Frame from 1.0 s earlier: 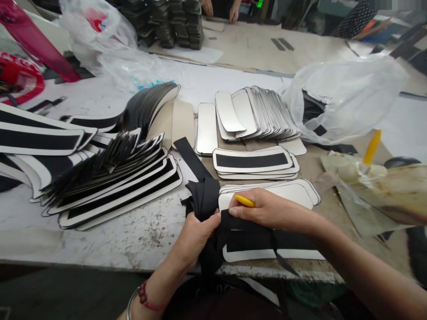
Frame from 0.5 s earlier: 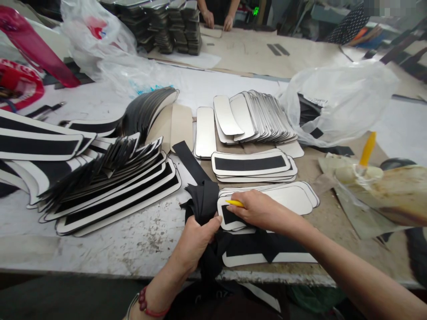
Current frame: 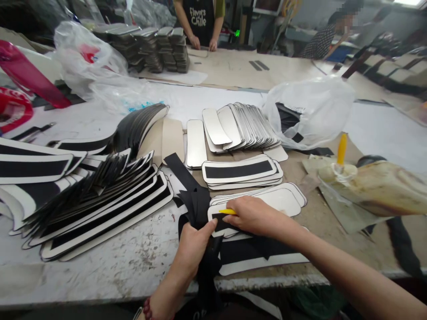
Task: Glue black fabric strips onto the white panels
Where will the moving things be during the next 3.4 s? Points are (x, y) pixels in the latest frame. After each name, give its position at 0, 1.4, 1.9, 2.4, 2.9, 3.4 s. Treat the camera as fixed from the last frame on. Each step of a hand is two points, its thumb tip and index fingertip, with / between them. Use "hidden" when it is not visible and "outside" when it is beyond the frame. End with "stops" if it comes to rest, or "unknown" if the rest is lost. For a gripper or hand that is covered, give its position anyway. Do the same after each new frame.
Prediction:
yellow-handled glue brush: (230, 212) (316, 194) (330, 198) (356, 221) (347, 235) (356, 273)
bunch of black fabric strips: (197, 213) (197, 210) (192, 218) (185, 227) (185, 241) (194, 256)
white panel: (267, 203) (252, 212) (253, 212) (259, 229) (265, 233) (277, 252)
black fabric strip: (244, 226) (250, 212) (256, 214) (258, 228) (266, 235) (277, 252)
right hand: (229, 218)/(235, 219) (307, 190)/(307, 198) (304, 196)/(315, 204) (332, 203)/(328, 224) (315, 219)/(323, 231) (338, 238)/(337, 256)

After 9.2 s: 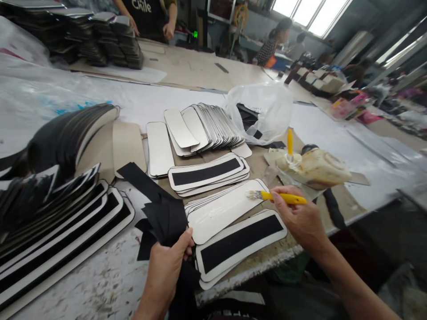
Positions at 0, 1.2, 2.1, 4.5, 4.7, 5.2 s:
yellow-handled glue brush: (277, 197) (283, 203) (296, 213) hidden (236, 214) (200, 209)
bunch of black fabric strips: (167, 224) (166, 226) (142, 248) (136, 266) (157, 251) (163, 230)
black fabric strip: hidden hidden hidden hidden (231, 227) (221, 227)
left hand: (193, 227)/(191, 242) (192, 228)/(191, 245) (165, 234)/(173, 249) (160, 248)/(163, 253) (172, 229)/(178, 233) (183, 224)/(185, 217)
right hand: (274, 194)/(272, 194) (278, 203)/(274, 201) (278, 206)/(268, 207) unknown

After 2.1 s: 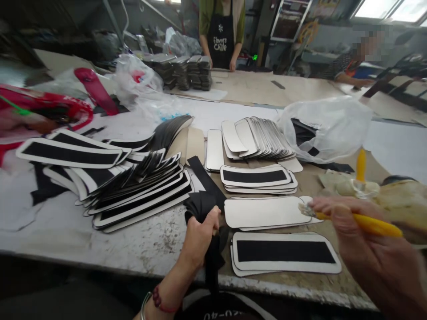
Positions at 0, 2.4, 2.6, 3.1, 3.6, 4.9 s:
yellow-handled glue brush: (350, 220) hidden (278, 214) (243, 202) (264, 207) (293, 200)
bunch of black fabric strips: (202, 211) (197, 222) (209, 219) (213, 208) stops
white panel: (266, 212) (266, 212) (266, 212) (266, 212) (259, 204) (259, 213)
black fabric strip: hidden hidden (272, 224) (260, 222) (261, 216) (259, 213)
left hand: (218, 207)/(221, 222) (213, 216)/(211, 223) (222, 207)/(223, 214) (229, 208)/(229, 205) (230, 209)/(227, 207) (229, 210)/(224, 206)

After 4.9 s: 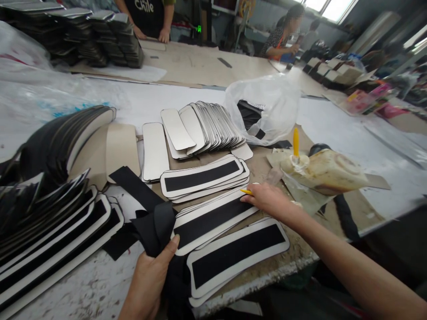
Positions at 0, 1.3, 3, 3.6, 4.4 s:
yellow-handled glue brush: (248, 192) (301, 239) (312, 248) (304, 260) (301, 263)
bunch of black fabric strips: (157, 233) (143, 278) (165, 260) (160, 269) (160, 274)
white panel: (215, 220) (233, 252) (246, 270) (235, 268) (235, 268)
black fabric strip: (215, 220) (234, 245) (235, 260) (232, 261) (235, 261)
left hand: (176, 233)/(174, 226) (157, 273)/(170, 249) (195, 245)/(187, 231) (184, 270)/(175, 252) (180, 274)/(176, 255)
right hand: (244, 198)/(250, 196) (276, 223)/(274, 219) (282, 235)/(289, 247) (278, 243)/(286, 248) (276, 247)/(285, 254)

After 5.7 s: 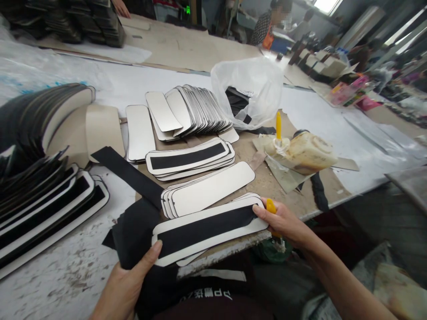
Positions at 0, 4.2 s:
yellow-handled glue brush: (274, 220) (271, 180)
bunch of black fabric strips: (137, 240) (146, 200)
white panel: (209, 229) (216, 223)
black fabric strip: (209, 229) (216, 223)
left hand: (159, 235)/(149, 224) (161, 201)/(167, 214)
right hand: (254, 207)/(254, 213) (273, 173)/(267, 175)

